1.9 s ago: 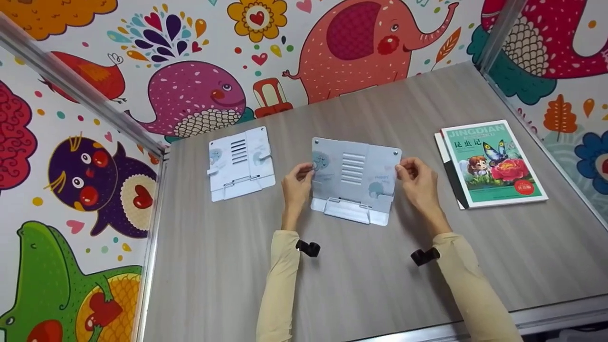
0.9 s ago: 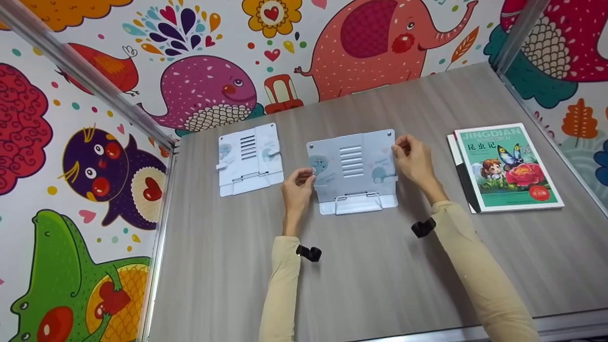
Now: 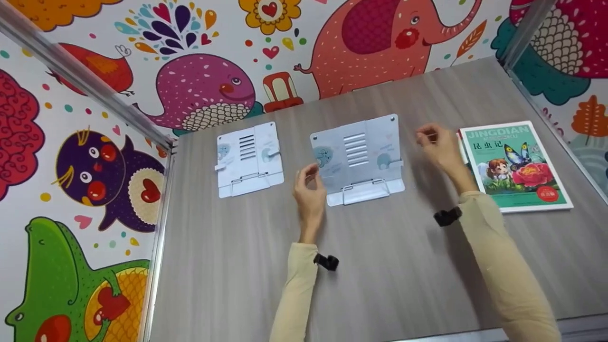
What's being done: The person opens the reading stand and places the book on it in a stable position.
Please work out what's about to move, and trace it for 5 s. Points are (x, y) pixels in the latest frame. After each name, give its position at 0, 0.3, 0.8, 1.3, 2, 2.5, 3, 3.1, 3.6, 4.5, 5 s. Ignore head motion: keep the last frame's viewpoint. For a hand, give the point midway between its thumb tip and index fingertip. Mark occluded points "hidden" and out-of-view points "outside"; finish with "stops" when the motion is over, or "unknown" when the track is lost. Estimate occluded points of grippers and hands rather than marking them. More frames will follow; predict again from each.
green book with butterfly cover: (514, 166) (514, 166) (514, 166) (509, 168) (505, 176) (498, 186) (498, 189) (499, 185) (494, 165) (436, 125) (395, 116)
left hand: (322, 173) (385, 180) (468, 195) (492, 206) (471, 205) (465, 207) (458, 208) (458, 205) (446, 185) (387, 150) (352, 145)
right hand: (419, 138) (480, 144) (535, 164) (552, 179) (541, 187) (533, 198) (541, 201) (539, 198) (521, 176) (465, 135) (426, 125)

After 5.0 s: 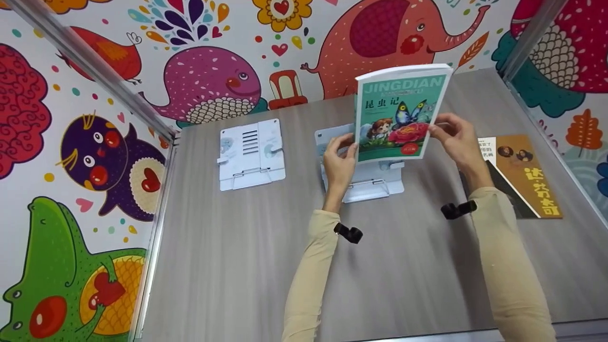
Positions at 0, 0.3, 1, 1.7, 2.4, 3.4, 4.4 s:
green book with butterfly cover: (398, 117) (381, 118) (365, 125) (364, 135) (361, 147) stops
left hand: (355, 143) (340, 146) (327, 151) (327, 161) (327, 171) (322, 185) (329, 198)
right hand: (428, 128) (410, 129) (396, 133) (395, 142) (391, 152) (404, 159) (397, 183)

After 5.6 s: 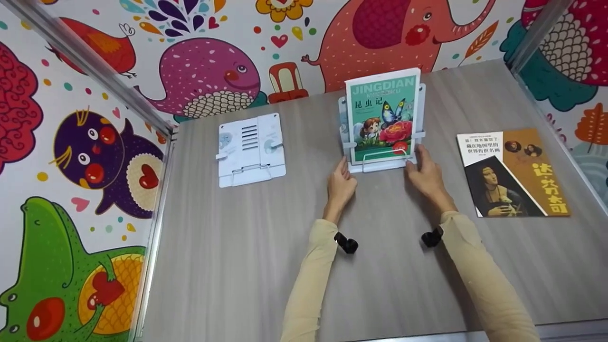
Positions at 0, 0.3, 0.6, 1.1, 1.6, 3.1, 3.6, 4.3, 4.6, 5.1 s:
light blue metal reading stand: (382, 136) (386, 129) (389, 124) stops
light blue metal reading stand: (251, 150) (251, 150) (251, 150) (251, 150) (251, 150) (251, 149) (251, 149) (254, 153) (261, 162) (271, 174)
green book with butterfly cover: (383, 118) (387, 111) (391, 105) stops
left hand: (347, 171) (351, 165) (356, 160) (348, 163) (265, 180) (223, 186) (220, 188) (221, 190) (228, 192) (243, 206)
right hand: (412, 158) (414, 151) (415, 146) (407, 152) (335, 172) (281, 176) (280, 176) (289, 174) (298, 177) (311, 184)

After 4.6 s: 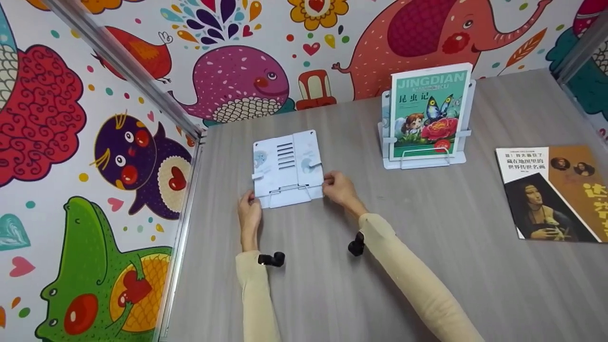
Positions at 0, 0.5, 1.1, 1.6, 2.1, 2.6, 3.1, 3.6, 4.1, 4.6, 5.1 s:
light blue metal reading stand: (288, 169) (297, 182) (311, 195) (326, 201) (341, 208) (354, 212) (369, 212) (375, 216) stops
left hand: (253, 199) (268, 213) (281, 228) (294, 235) (308, 242) (319, 244) (332, 245) (337, 249) (322, 211) (331, 200) (331, 200)
right hand: (324, 187) (337, 195) (353, 207) (369, 216) (387, 225) (401, 230) (417, 235) (423, 239) (415, 248) (406, 252) (407, 250)

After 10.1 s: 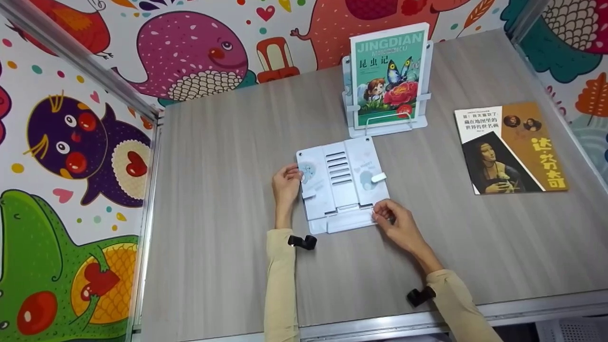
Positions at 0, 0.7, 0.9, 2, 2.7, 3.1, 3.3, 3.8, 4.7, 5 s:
left hand: (299, 174) (299, 174) (299, 174) (299, 174) (295, 168) (294, 170) (294, 176) (294, 189) (299, 198) (299, 189)
right hand: (374, 220) (382, 202) (386, 183) (380, 163) (382, 159) (386, 161) (389, 165) (394, 162) (398, 163) (399, 164)

